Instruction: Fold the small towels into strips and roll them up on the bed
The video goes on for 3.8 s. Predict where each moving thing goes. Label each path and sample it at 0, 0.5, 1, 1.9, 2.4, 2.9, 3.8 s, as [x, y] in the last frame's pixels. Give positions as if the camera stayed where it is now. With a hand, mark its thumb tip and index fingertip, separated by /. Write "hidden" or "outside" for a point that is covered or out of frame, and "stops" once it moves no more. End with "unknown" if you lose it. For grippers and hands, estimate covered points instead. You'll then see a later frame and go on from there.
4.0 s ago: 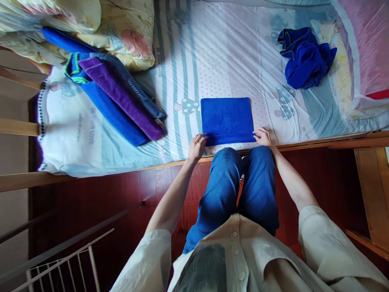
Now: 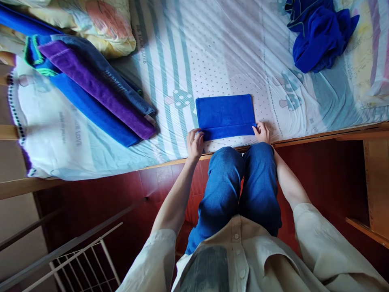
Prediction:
small blue towel: [226, 117] [225, 116] [226, 116] [226, 114] [226, 118] [226, 123] [226, 125]
left hand: [202, 135]/[204, 134] [210, 142]/[209, 131] [204, 137]/[207, 130] [200, 127]/[200, 128] [199, 127]/[198, 130] [198, 131]/[199, 133] [199, 134]/[196, 133]
right hand: [253, 125]/[253, 123] [252, 127]/[249, 124] [250, 132]/[249, 124] [249, 122]/[251, 121] [249, 119]/[255, 127] [246, 123]/[254, 130] [252, 124]/[252, 128]

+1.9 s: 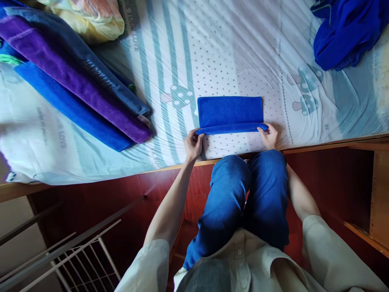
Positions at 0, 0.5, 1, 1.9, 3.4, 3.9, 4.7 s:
small blue towel: [231, 116] [231, 121] [231, 127] [230, 128] [231, 127] [232, 128] [230, 130]
left hand: [202, 131]/[201, 130] [200, 129]/[199, 133] [199, 134]/[200, 135] [200, 137]/[197, 136] [205, 142]/[210, 129] [202, 139]/[204, 130] [198, 131]/[199, 133]
right hand: [257, 126]/[258, 124] [257, 123]/[263, 132] [254, 127]/[262, 135] [259, 127]/[258, 131] [257, 139]/[252, 129] [258, 134]/[258, 131] [258, 126]/[263, 134]

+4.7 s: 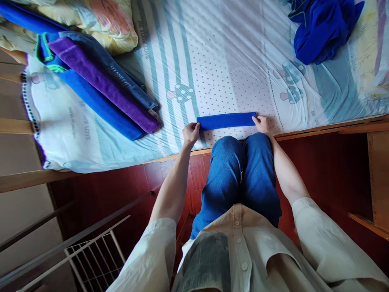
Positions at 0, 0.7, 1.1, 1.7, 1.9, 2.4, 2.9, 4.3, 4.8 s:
small blue towel: [227, 121] [228, 121] [228, 121] [224, 113] [214, 106] [157, 98] [115, 115] [123, 113] [123, 113]
left hand: [198, 122]/[199, 125] [200, 125]/[196, 126] [201, 123]/[196, 124] [203, 111]/[202, 107] [195, 105]/[190, 97] [186, 122]/[175, 112] [150, 129]/[140, 124] [197, 141]/[200, 140] [227, 139]/[231, 135]
right hand: [250, 116]/[256, 123] [249, 116]/[254, 115] [216, 124]/[214, 109] [210, 121]/[206, 106] [203, 109]/[203, 97] [118, 97]/[134, 85] [79, 123]/[80, 105] [235, 126]/[240, 121] [272, 130]/[274, 126]

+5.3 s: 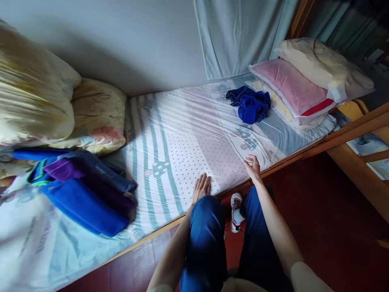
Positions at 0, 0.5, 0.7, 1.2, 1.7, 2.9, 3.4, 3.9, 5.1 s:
blue towel with white tag: [253, 108] [253, 108] [250, 108] [258, 117] [291, 181] [384, 195] [352, 155] [326, 146] [187, 212]
left hand: [207, 185]/[209, 176] [207, 190]/[207, 178] [207, 191]/[207, 178] [206, 186]/[209, 178] [255, 176]/[255, 155] unknown
right hand: [243, 160]/[246, 155] [239, 128]/[240, 127] [242, 125]/[244, 123] [274, 115]/[268, 111] [334, 159]/[304, 150] unknown

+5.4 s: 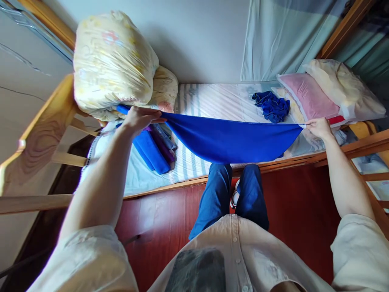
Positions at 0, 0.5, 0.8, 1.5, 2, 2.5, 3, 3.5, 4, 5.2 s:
blue towel with white tag: [231, 139] [224, 122] [224, 140] [224, 148] [223, 156] stops
left hand: [164, 116]/[162, 114] [164, 123]/[165, 123] [180, 155]/[183, 155] [179, 170]/[184, 171] [191, 165]/[193, 162] [209, 161]/[209, 152] [209, 161]/[209, 152] [208, 160]/[208, 153] [190, 160]/[186, 154] [210, 155]/[209, 148]
right hand: [305, 124]/[304, 124] [282, 129]/[277, 125] [268, 145]/[264, 144] [268, 154]/[264, 154] [264, 154]/[262, 154] [215, 155]/[211, 150] [248, 146]/[247, 142] [255, 146]/[255, 141] stops

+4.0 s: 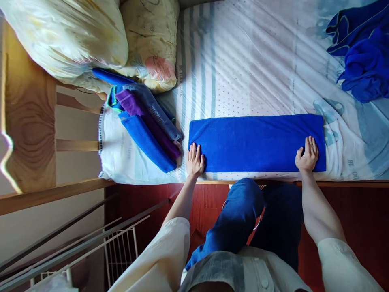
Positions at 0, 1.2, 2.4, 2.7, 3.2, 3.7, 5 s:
left hand: [202, 155]/[198, 144] [228, 150]/[228, 139] [230, 151]/[229, 138] [230, 151]/[229, 138] [230, 151]/[230, 138] [229, 150]/[229, 138] [210, 149]/[208, 137]
right hand: [301, 148]/[304, 136] [301, 148]/[304, 136] [251, 131]/[255, 121] [298, 127]/[308, 120] [324, 114]/[333, 109] [306, 117]/[315, 109] [299, 146]/[306, 133]

